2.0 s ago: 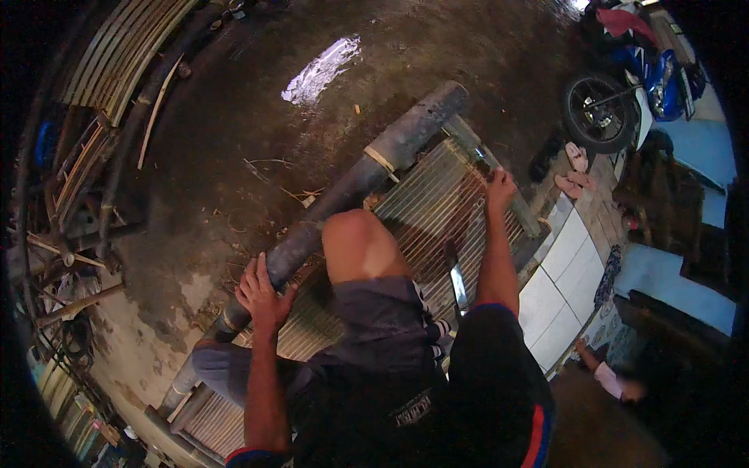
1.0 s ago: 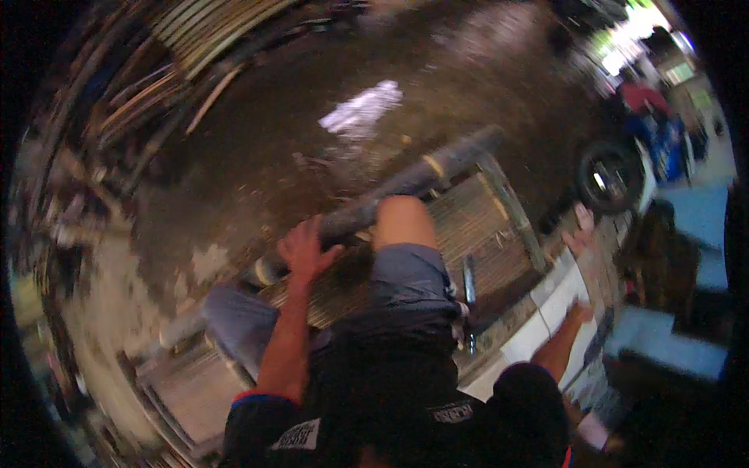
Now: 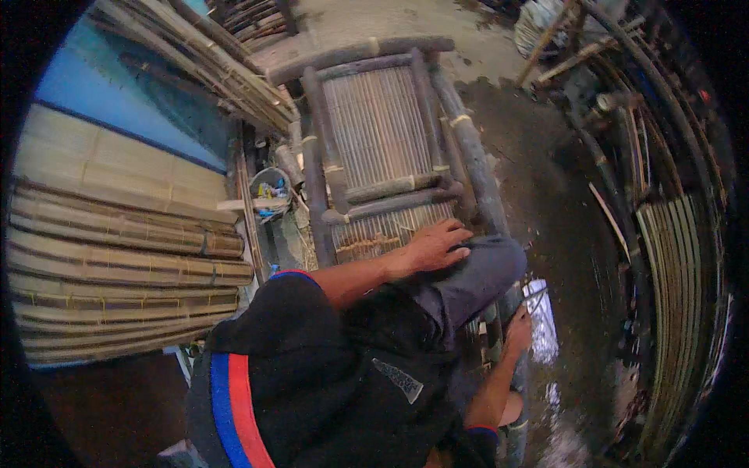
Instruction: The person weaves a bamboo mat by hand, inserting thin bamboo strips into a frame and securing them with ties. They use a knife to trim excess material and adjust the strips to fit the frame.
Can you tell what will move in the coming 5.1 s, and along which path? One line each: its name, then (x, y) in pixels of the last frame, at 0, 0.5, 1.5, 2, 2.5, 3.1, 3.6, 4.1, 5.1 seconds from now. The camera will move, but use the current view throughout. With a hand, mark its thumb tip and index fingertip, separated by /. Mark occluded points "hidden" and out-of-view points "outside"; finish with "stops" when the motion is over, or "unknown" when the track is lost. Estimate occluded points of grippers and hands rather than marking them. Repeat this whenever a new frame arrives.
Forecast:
long thin bamboo strip: hidden hidden (247, 202) (252, 202) (240, 203) (282, 199) (350, 228) (399, 315) (454, 344)
left hand: (466, 254)/(471, 235) (422, 287)/(422, 279) (265, 271)/(263, 272) (265, 269)/(263, 273) (253, 269)/(256, 274) (339, 268)/(346, 273) (385, 291)/(386, 295) (314, 253)/(313, 245) (422, 274)/(420, 269)
right hand: (525, 305)/(526, 313) (523, 299)/(521, 311) (534, 312)/(540, 316) (554, 322)/(556, 327) (543, 313)/(549, 315) (507, 268)/(516, 258) (377, 263)/(389, 267) (447, 367)/(458, 370) (484, 404)/(482, 406)

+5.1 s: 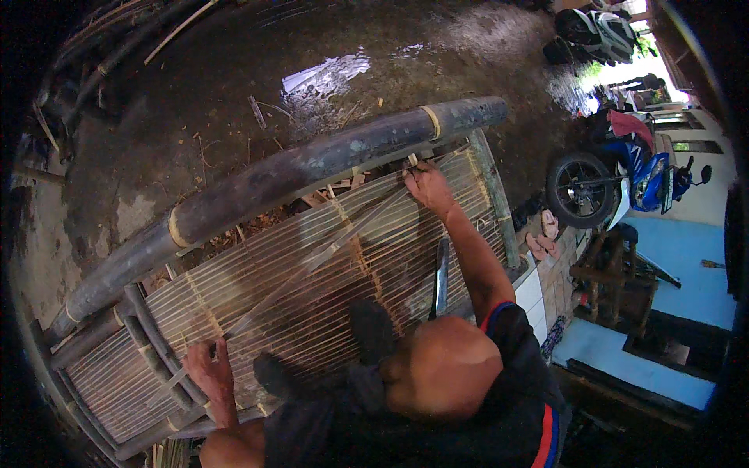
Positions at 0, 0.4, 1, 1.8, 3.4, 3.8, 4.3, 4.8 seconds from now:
long thin bamboo strip: (307, 267) (307, 260) (245, 276) (237, 246) (259, 233) (302, 208) (322, 204) (311, 201)
left hand: (220, 342)/(214, 348) (223, 324)/(212, 326) (229, 302)/(210, 295) (199, 269)/(180, 255) (239, 274)/(208, 255) (249, 264)/(227, 241) (264, 253)/(252, 227) (272, 251)/(257, 223)
right hand: (406, 178)/(412, 178) (423, 171)/(429, 169) (340, 223)/(347, 201) (350, 207)/(365, 192) (362, 206)/(367, 179) (384, 184)/(395, 162) (404, 175)/(410, 160) (447, 308)/(460, 302)

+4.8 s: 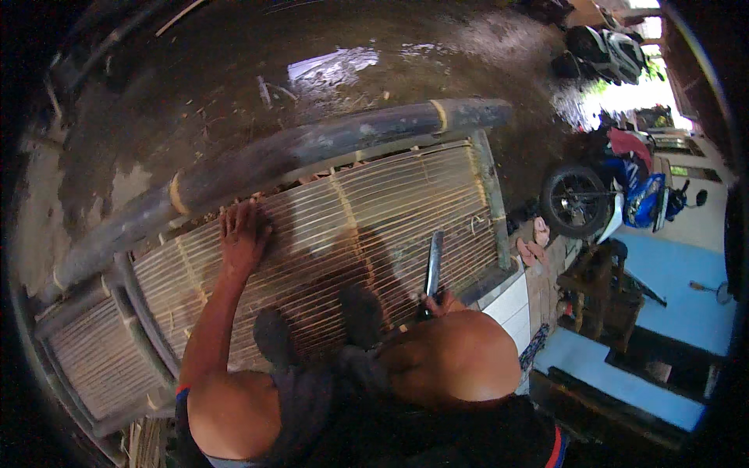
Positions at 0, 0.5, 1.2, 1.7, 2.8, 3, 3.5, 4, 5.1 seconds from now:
long-bladed knife: (433, 271) (470, 230) (486, 146) (477, 157) (478, 163) (467, 169) (486, 240) (436, 266) (429, 246)
left hand: (267, 229)/(256, 200) (264, 232)/(252, 202) (266, 231)/(256, 201) (265, 232)/(254, 203) (282, 227)/(265, 197) (268, 237)/(250, 207) (267, 233)/(255, 203) (268, 232)/(255, 201) (261, 255)/(250, 234)
right hand: (435, 302)/(448, 298) (469, 263)/(475, 248) (515, 147)/(510, 147) (491, 168)/(495, 168) (508, 175)/(503, 168) (496, 187)/(492, 176) (466, 295)/(473, 279) (441, 340)/(448, 327) (354, 173)/(358, 161)

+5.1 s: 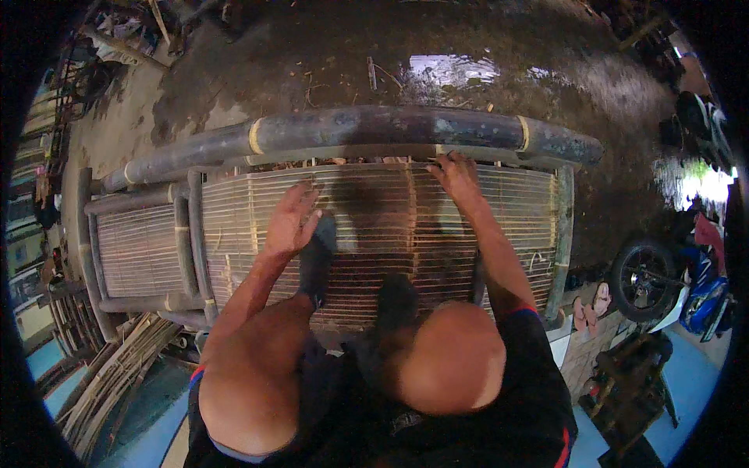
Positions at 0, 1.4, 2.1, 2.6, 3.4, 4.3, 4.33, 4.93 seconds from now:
thin binding string: (538, 261) (538, 261) (538, 261) (538, 261) (538, 261) (538, 261) (537, 259) (518, 224)
left hand: (318, 212)/(314, 190) (355, 169)/(352, 157) (359, 178)/(357, 166) (406, 178)/(411, 158) (411, 199)/(432, 183) (473, 177)/(467, 171) (471, 178)/(466, 172) (494, 175)/(494, 169)
right hand: (433, 168)/(440, 158) (408, 172)/(405, 177) (427, 258)/(434, 262) (575, 338)/(560, 348) (498, 204)/(511, 199) (491, 186)/(490, 180) (499, 180)/(498, 175) (502, 175)/(502, 188)

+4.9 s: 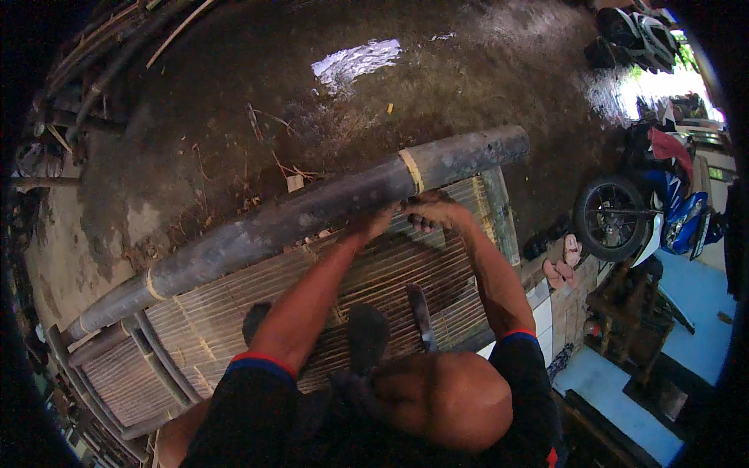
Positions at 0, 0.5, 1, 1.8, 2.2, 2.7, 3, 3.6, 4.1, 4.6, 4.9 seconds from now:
thin binding string: (440, 240) (412, 217) (406, 216) (408, 216) (412, 212) (444, 212) (462, 208) (481, 255) (480, 270) (480, 269) (424, 210)
left hand: (396, 199)/(395, 188) (410, 199)/(409, 196) (402, 198)/(401, 192) (403, 205)/(389, 200) (400, 215)/(390, 210) (400, 202)/(388, 191) (397, 203)/(383, 191) (400, 195)/(385, 182) (403, 194)/(385, 202) (392, 202)/(387, 199) (393, 205)/(390, 197)
right hand: (400, 207)/(407, 216) (404, 203)/(403, 215) (402, 199)/(400, 210) (402, 201)/(397, 187) (422, 212)/(420, 205) (459, 220)/(458, 211) (470, 211)/(474, 205) (584, 252)/(571, 263) (508, 291)/(511, 291) (432, 205)/(439, 196) (422, 206)/(421, 205)

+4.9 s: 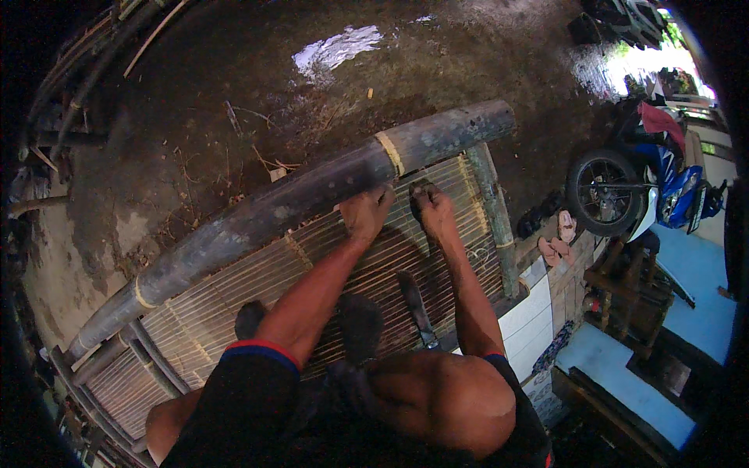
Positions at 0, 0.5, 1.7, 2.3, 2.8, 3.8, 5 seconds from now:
thin binding string: (421, 197) (404, 198) (422, 184) (417, 186) (432, 180) (423, 196) (442, 204)
left hand: (390, 192)/(386, 184) (391, 203)/(393, 194) (387, 199)/(386, 181) (381, 191)/(373, 174) (390, 189)/(381, 172) (416, 225)/(419, 180) (257, 279)/(252, 263)
right hand: (420, 192)/(419, 192) (405, 201)/(402, 199) (610, 313)/(609, 296) (501, 246)/(515, 234) (407, 204)/(410, 185) (434, 184)/(429, 194) (309, 246)/(307, 230)

